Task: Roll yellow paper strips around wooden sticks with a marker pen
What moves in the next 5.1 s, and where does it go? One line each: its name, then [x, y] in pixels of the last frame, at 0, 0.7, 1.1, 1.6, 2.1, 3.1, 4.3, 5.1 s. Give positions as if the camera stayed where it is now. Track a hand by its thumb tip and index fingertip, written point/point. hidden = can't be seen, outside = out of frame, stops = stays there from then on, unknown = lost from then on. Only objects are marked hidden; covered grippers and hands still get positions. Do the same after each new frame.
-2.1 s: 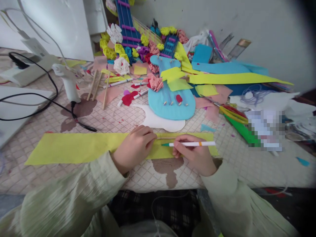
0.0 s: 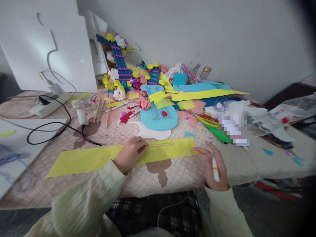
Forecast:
white marker with green tip: [215, 168] [206, 158] [209, 157] [209, 158] [209, 158] [215, 154] [157, 141] [157, 140]
long yellow paper strip: [123, 155] [140, 153] stops
thin wooden stick: [155, 145] [141, 149] [146, 149] [146, 150] [146, 149] [146, 150] [141, 150] [141, 150]
left hand: [146, 146]/[150, 147] [129, 152]/[132, 153] [135, 152]/[138, 152] [136, 152]/[139, 152] [136, 151]/[139, 151] [136, 152]/[140, 153] stops
right hand: [207, 154]/[205, 143] [197, 157]/[195, 147] [199, 156]/[198, 146] [200, 156]/[198, 146] [199, 156]/[198, 146] [207, 146]/[200, 134] [146, 145]/[148, 146] [146, 144]/[147, 145]

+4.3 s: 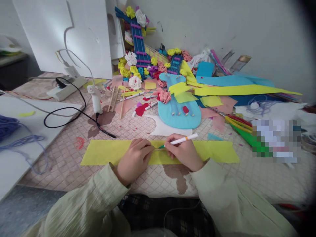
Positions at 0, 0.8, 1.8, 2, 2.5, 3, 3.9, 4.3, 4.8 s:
white marker with green tip: [178, 141] [178, 140] [177, 139] [178, 139] [178, 138] [178, 137] [189, 138] [182, 153] [182, 154]
right hand: [165, 144]/[166, 146] [164, 143]/[166, 144] [164, 141]/[165, 143] [164, 141]/[166, 143] [164, 140]/[166, 142] [165, 137]/[166, 140] [172, 137]/[173, 141] [167, 152]/[168, 153] [167, 153]/[167, 154]

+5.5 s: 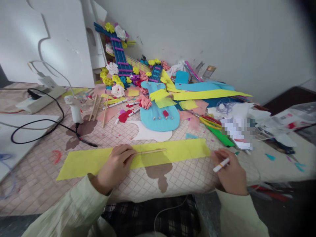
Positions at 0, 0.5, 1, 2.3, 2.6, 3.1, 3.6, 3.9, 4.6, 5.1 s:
white marker with green tip: [223, 163] [218, 156] [242, 148] [234, 159] [237, 161] [241, 160] [247, 161] [228, 146] [160, 142] [159, 143]
long yellow paper strip: [138, 157] [140, 158] [163, 154] [168, 149] stops
thin wooden stick: [146, 152] [143, 150] [139, 153] [147, 153] [147, 153] [147, 153] [146, 153] [147, 153] [142, 153] [143, 153]
left hand: [135, 154]/[138, 154] [133, 151]/[136, 151] [127, 157]/[130, 156] [136, 155]/[138, 156] stops
right hand: [212, 155]/[218, 150] [208, 149]/[213, 149] [230, 142]/[235, 140] [219, 148]/[224, 146] [222, 149]/[226, 145] [224, 146]/[223, 143] [232, 144]/[225, 139] [212, 136]/[205, 130] [146, 146]/[148, 148] [146, 147]/[147, 150]

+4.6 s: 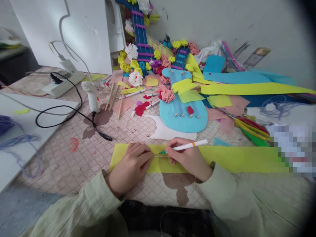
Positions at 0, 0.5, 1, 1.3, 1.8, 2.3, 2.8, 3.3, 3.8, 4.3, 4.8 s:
white marker with green tip: [184, 147] [182, 147] [182, 146] [182, 145] [182, 145] [181, 144] [181, 143] [182, 142] [200, 140] [276, 194] [243, 198]
long yellow paper strip: [200, 159] [200, 159] [200, 159] [200, 159] [200, 159] [200, 159] [200, 159] [200, 159] [200, 159] [200, 159] [207, 163]
thin wooden stick: [160, 155] [160, 155] [160, 155] [160, 155] [160, 156] [160, 156] [160, 156] [161, 156] [164, 156] [165, 156] [154, 155]
left hand: [152, 158]/[156, 159] [152, 157]/[156, 159] [152, 157]/[156, 159] [152, 157]/[156, 158] [152, 157]/[157, 158] [152, 157]/[157, 158] [152, 157]/[156, 158] [152, 157]/[156, 158] [152, 157]/[156, 159] [152, 157]/[155, 159] [139, 158]/[144, 158]
right hand: [165, 148]/[168, 152] [165, 150]/[166, 153] [164, 149]/[165, 152] [164, 147]/[165, 149] [165, 146]/[165, 148] [164, 145]/[166, 148] [165, 144]/[166, 146] [165, 143]/[166, 145] [182, 134]/[181, 137] [252, 164]/[249, 147] [227, 183]/[225, 165]

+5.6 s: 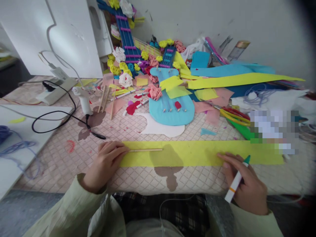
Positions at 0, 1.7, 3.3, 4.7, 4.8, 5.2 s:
white marker with green tip: [238, 179] [289, 188] [295, 166] [207, 166] stops
thin wooden stick: [139, 150] [141, 151] [149, 155] stops
left hand: [125, 152]/[130, 151] [126, 153]/[129, 152] [137, 160]/[139, 158] stops
right hand: [224, 166]/[222, 155] [274, 171]/[290, 167] [254, 150]/[285, 152] [190, 159]/[198, 153] [191, 159]/[198, 153] [193, 160]/[199, 152]

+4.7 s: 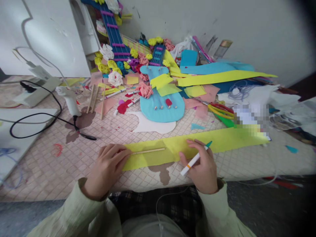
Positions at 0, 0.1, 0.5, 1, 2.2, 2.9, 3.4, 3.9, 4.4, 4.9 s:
white marker with green tip: [197, 158] [197, 158] [197, 160] [242, 166] [155, 143] [156, 141] [156, 141] [157, 144] stops
right hand: [181, 153]/[188, 147] [182, 153]/[188, 147] [184, 154]/[189, 146] [236, 148]/[214, 137] [140, 145]/[146, 148] [140, 143]/[147, 145] [141, 142]/[145, 144] [144, 146]/[144, 147] stops

